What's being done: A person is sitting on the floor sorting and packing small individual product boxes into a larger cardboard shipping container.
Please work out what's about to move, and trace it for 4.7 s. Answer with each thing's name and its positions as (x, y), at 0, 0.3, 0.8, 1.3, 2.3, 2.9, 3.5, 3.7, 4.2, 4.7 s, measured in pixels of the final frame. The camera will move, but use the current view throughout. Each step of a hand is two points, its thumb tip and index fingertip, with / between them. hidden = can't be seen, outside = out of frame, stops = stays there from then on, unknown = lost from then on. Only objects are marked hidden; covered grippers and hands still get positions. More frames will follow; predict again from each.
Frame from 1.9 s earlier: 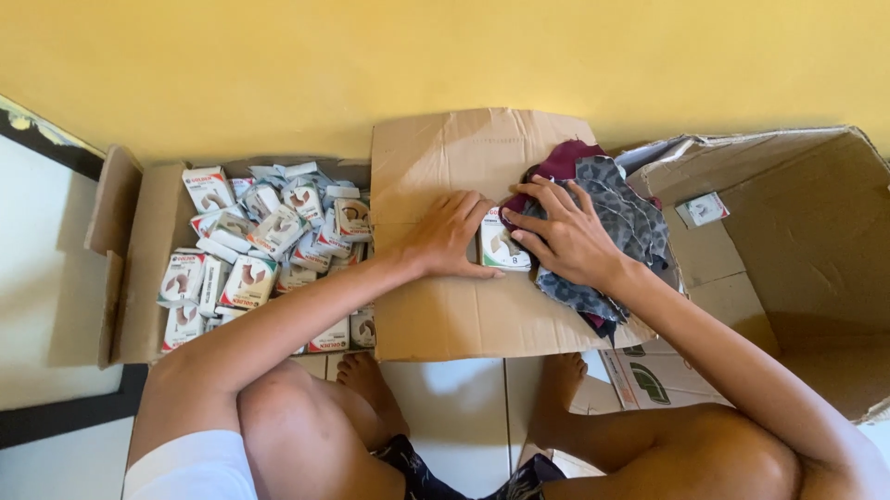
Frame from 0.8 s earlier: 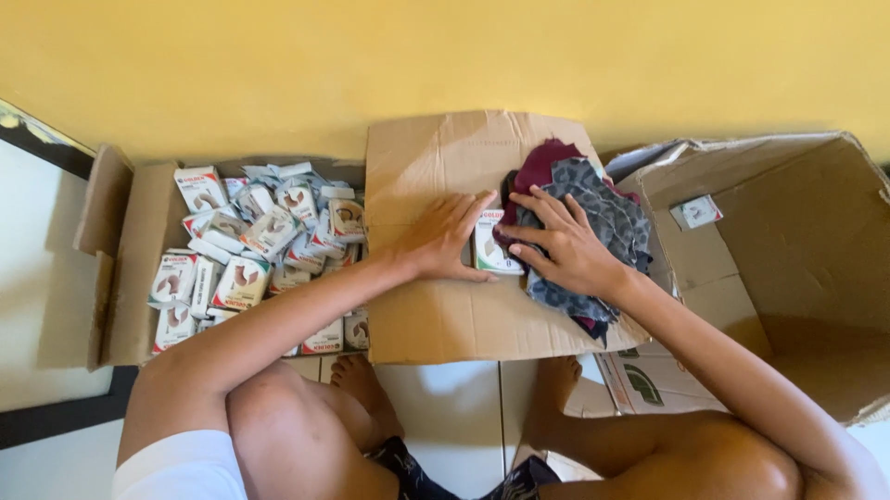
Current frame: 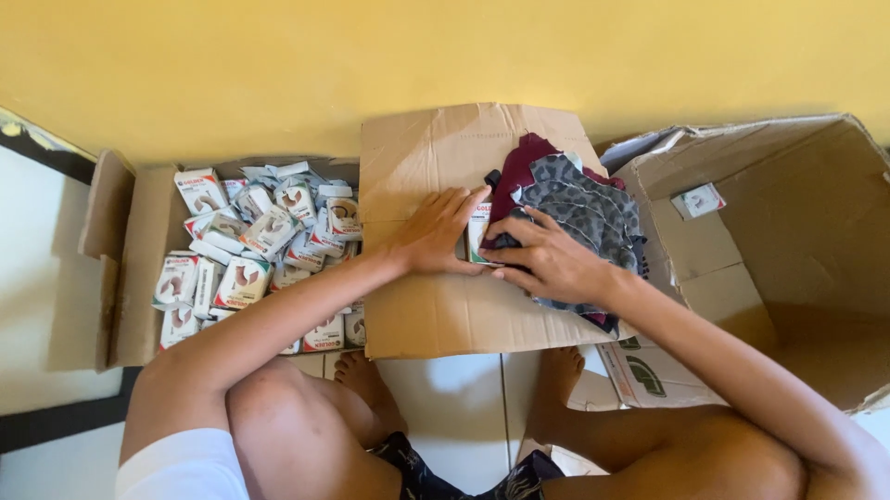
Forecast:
small white product box: (484, 235) (491, 235) (477, 221) (479, 235) (467, 251) stops
left hand: (487, 275)/(493, 189) (488, 273)/(489, 199) (472, 223)/(488, 223) (481, 248)/(486, 221) (477, 304)/(483, 214) (474, 300)/(480, 213) stops
right hand: (492, 275)/(483, 260) (518, 283)/(512, 260) (521, 235)/(515, 223) (510, 214)/(508, 207) (495, 266)/(480, 260) (489, 279)/(473, 273) (488, 267)/(481, 249) (492, 275)/(484, 269) (496, 258)/(484, 241) (495, 253)/(480, 237)

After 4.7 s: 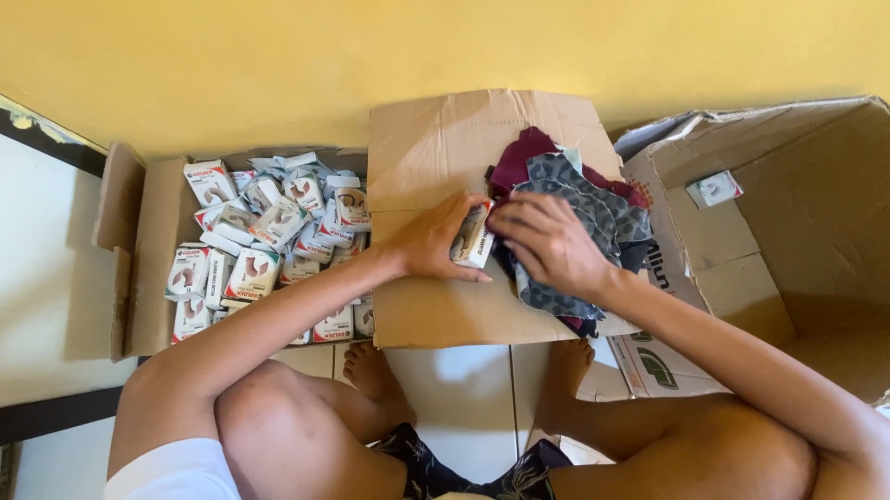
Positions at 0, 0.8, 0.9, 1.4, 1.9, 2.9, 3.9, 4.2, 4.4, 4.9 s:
right hand: (505, 242)/(490, 225) (494, 272)/(475, 237) (495, 275)/(477, 239) (495, 265)/(488, 216) (491, 279)/(476, 234) (488, 265)/(481, 230) (491, 262)/(487, 234) (494, 262)/(490, 231) (490, 281)/(483, 252) (492, 284)/(481, 249)

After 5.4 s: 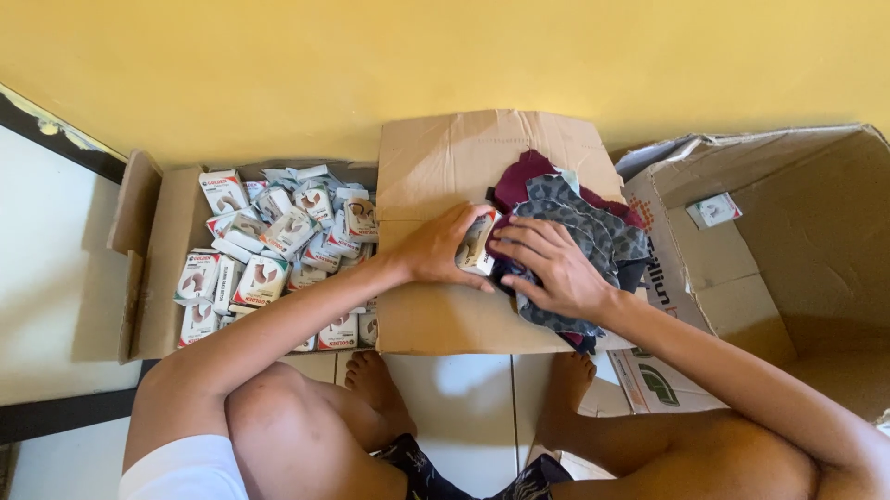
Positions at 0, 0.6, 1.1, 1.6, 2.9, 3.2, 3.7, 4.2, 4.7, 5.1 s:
right hand: (500, 281)/(491, 247) (502, 315)/(483, 291) (502, 288)/(489, 251) (503, 267)/(497, 231) (500, 287)/(490, 250) (495, 282)/(485, 250) (503, 263)/(491, 243) (509, 274)/(491, 275) (519, 242)/(510, 235) (504, 264)/(490, 243)

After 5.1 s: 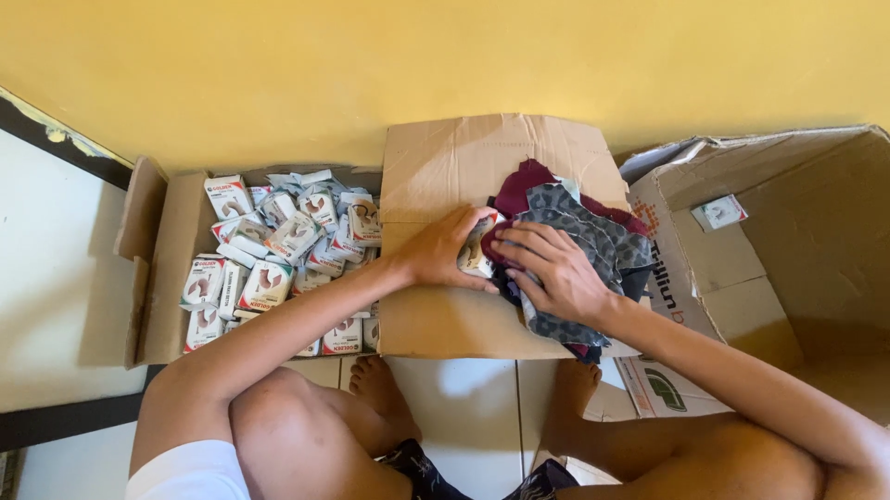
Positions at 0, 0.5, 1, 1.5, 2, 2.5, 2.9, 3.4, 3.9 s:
right hand: (508, 267)/(494, 247) (498, 287)/(486, 262) (504, 282)/(493, 255) (507, 268)/(499, 233) (503, 294)/(489, 257) (506, 268)/(497, 229) (500, 282)/(495, 236) (501, 286)/(492, 242) (502, 311)/(486, 274)

